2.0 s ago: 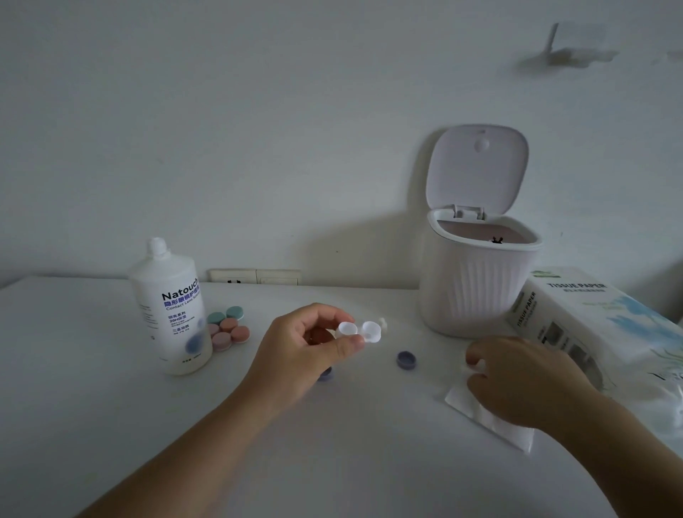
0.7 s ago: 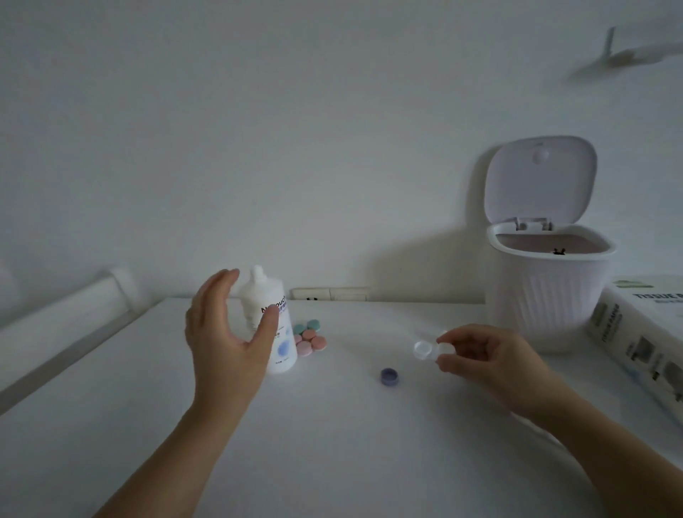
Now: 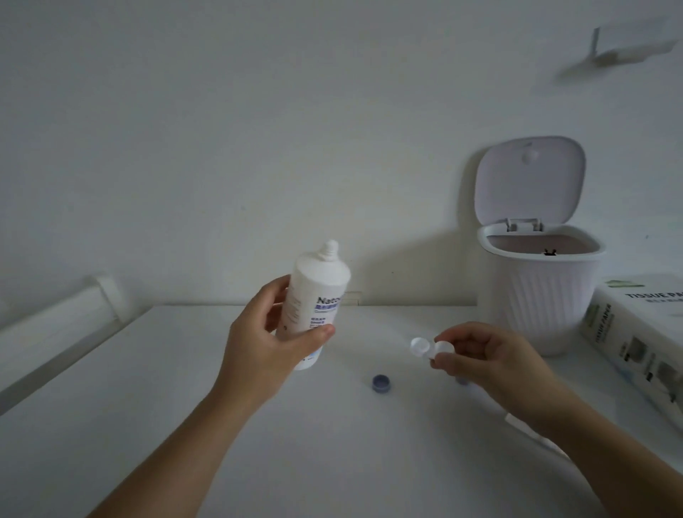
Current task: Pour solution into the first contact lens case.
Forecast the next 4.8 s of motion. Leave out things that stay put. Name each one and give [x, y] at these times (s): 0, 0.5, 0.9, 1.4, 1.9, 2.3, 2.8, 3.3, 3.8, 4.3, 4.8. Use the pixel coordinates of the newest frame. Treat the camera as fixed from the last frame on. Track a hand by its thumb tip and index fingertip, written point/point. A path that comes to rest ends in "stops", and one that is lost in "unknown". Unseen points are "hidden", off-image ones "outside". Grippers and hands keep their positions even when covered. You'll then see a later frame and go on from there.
white contact lens solution bottle: [314, 307] [368, 321] [360, 324] [359, 318] [355, 320] [353, 324] [353, 320] [353, 316] stops
white contact lens case base: [431, 349] [441, 332] [439, 334] [438, 336] [431, 345] [425, 355] stops
left hand: [328, 332]/[307, 286] [374, 345]/[362, 294] [375, 359]/[358, 304] [371, 353]/[363, 289] [361, 346]/[360, 296] [354, 345]/[361, 301] [348, 338]/[359, 297] [344, 332]/[360, 298] [342, 329]/[361, 298] [344, 324]/[361, 295] [345, 324]/[363, 295]
right hand: [433, 360]/[433, 346] [447, 344]/[444, 330] [450, 349]/[442, 328] [452, 354]/[443, 325] [442, 362]/[434, 337] [432, 368]/[427, 349] [425, 371]/[423, 350] stops

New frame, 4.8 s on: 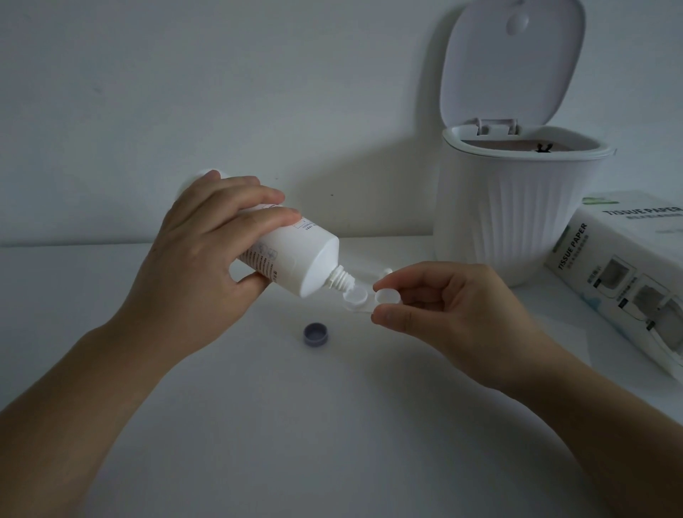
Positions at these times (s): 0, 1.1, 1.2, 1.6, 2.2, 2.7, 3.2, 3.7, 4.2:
white contact lens solution bottle: [273, 241] [273, 239] [273, 238] [275, 242] [276, 247] [267, 248] [270, 249] [275, 254] [272, 258]
white contact lens case base: [371, 299] [375, 292] [375, 291] [374, 292] [368, 312] [365, 337] [367, 348] [353, 348] [348, 350]
left hand: [262, 257]/[287, 214] [264, 253]/[281, 209] [266, 254]/[281, 209] [273, 263]/[283, 211] [278, 277]/[281, 215] [277, 282]/[272, 214] [276, 286]/[272, 217] [279, 289]/[278, 221] [280, 290]/[280, 224]
right hand: [374, 313]/[373, 292] [378, 306]/[378, 286] [379, 305]/[377, 285] [379, 306]/[377, 288] [374, 323]/[375, 303] [373, 345]/[367, 326] [378, 346]/[359, 317] [368, 334]/[359, 335] [349, 370]/[349, 344]

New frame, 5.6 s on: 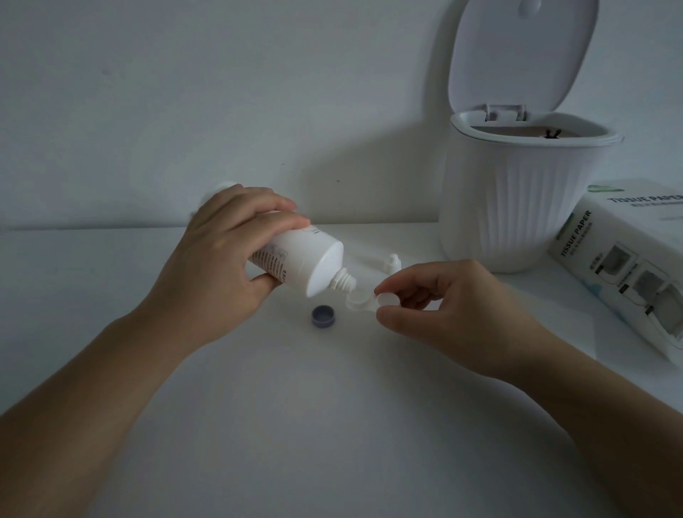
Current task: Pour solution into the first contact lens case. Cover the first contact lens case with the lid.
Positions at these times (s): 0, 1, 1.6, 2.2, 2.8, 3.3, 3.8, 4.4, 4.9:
white contact lens solution bottle: [284, 248] [284, 245] [284, 244] [274, 219] [270, 224] [267, 213] stops
white contact lens case base: [374, 302] [374, 297] [376, 292] [376, 286] [372, 292] [374, 287] [367, 298] [363, 312] [359, 309]
purple lens case lid: hidden hidden hidden hidden hidden hidden hidden [417, 288] [411, 264]
left hand: [275, 269]/[294, 221] [277, 263]/[293, 217] [284, 273]/[294, 213] [291, 241]/[265, 188] [286, 227]/[268, 199] [337, 268]/[323, 233] [361, 312]/[361, 292] [361, 324]/[350, 310] [356, 320]/[350, 304]
right hand: [379, 311]/[375, 297] [379, 305]/[375, 291] [383, 303]/[378, 288] [386, 292]/[378, 265] [382, 299]/[378, 281] [384, 295]/[380, 280] [377, 309]/[373, 289] [400, 293]/[412, 269] [400, 269]/[398, 264]

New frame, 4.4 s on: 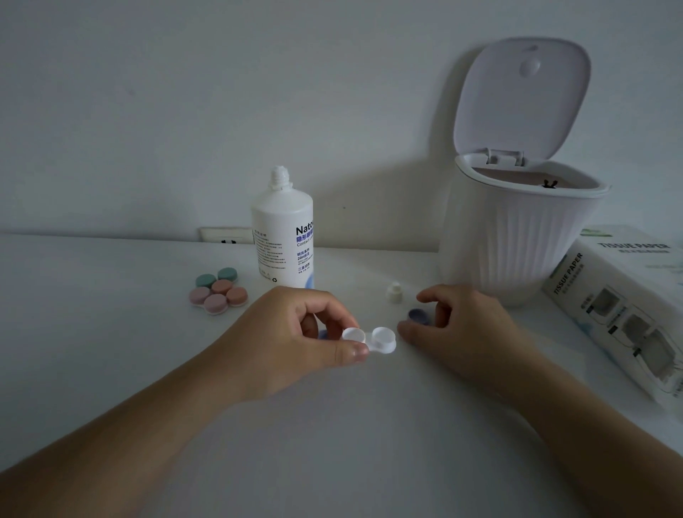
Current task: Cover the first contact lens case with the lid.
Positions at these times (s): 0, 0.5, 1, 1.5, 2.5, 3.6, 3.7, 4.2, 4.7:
purple lens case lid: [418, 317] [415, 294] [384, 311] [381, 321] [388, 333] [389, 326] stops
left hand: [366, 352]/[356, 337] [361, 347]/[355, 331] [364, 340]/[352, 325] [363, 341]/[358, 316] [371, 347]/[365, 333] [370, 338]/[365, 322] stops
right hand: [402, 321]/[413, 298] [404, 299]/[403, 294] [391, 322]/[385, 302] [383, 330]/[370, 306] [376, 350]/[388, 331] [373, 359]/[375, 317] [385, 345]/[370, 302] [385, 338]/[382, 318] [382, 352]/[383, 315]

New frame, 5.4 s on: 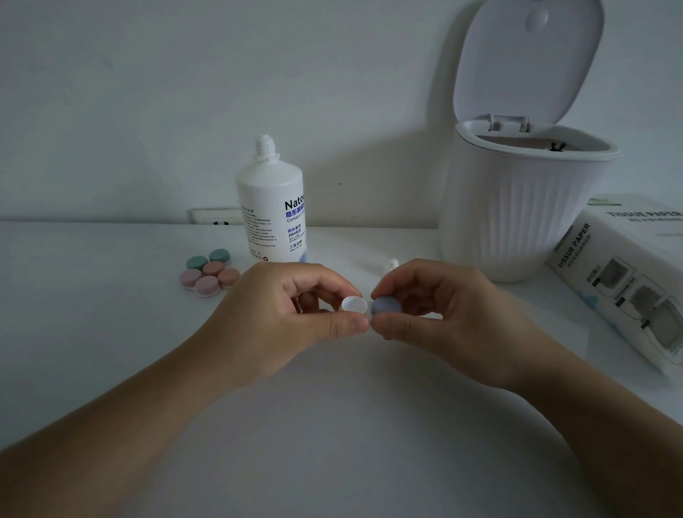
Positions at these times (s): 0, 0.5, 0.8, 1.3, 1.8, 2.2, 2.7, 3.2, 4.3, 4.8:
white contact lens case base: [369, 310] [366, 310] [378, 297] [376, 303] [367, 309] stops
purple lens case lid: [385, 308] [383, 308] [395, 296] [392, 301] [385, 307] [383, 307] [381, 307] [378, 307] [377, 308] [381, 303]
purple lens case lid: hidden hidden [321, 316] [320, 309] [339, 285] [351, 303] [349, 304] [347, 303] stops
left hand: [372, 326]/[363, 307] [364, 325]/[357, 306] [353, 332]/[348, 294] [331, 313]/[347, 289] [354, 302]/[333, 281] [358, 320]/[354, 290] [354, 323]/[358, 292] [361, 324]/[352, 294] [364, 317]/[348, 291] [354, 311]/[354, 283]
right hand: [372, 322]/[373, 303] [382, 326]/[370, 302] [388, 312]/[383, 287] [383, 316]/[382, 300] [379, 323]/[374, 307] [378, 324]/[373, 304] [375, 326]/[370, 302] [371, 326]/[369, 304] [370, 327]/[367, 305] [373, 320]/[370, 300]

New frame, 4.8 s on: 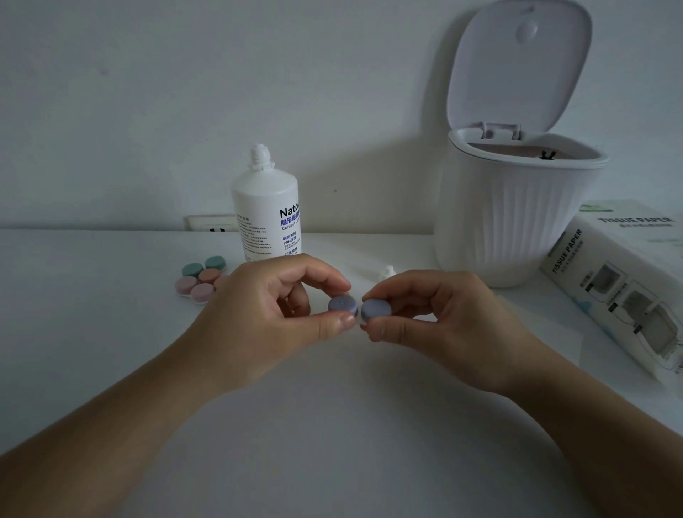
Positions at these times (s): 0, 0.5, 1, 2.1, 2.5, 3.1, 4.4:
white contact lens case base: [360, 314] [361, 312] [361, 313] [358, 317] [353, 327] [364, 326] [104, 357]
purple lens case lid: [376, 310] [377, 308] [378, 308] [375, 313] [369, 323] [381, 319] [118, 341]
purple lens case lid: [343, 305] [344, 305] [344, 307] [341, 309] [336, 319] [347, 321] [91, 358]
left hand: [348, 319]/[348, 290] [343, 320]/[354, 276] [337, 328]/[363, 286] [359, 331]/[338, 308] [353, 344]/[340, 323] [370, 346]/[340, 324] [146, 353]/[120, 352]
right hand: [368, 327]/[365, 306] [368, 327]/[365, 305] [369, 327]/[366, 305] [368, 333]/[363, 309] [365, 344]/[358, 320] [371, 338]/[367, 318] [386, 332]/[379, 327]

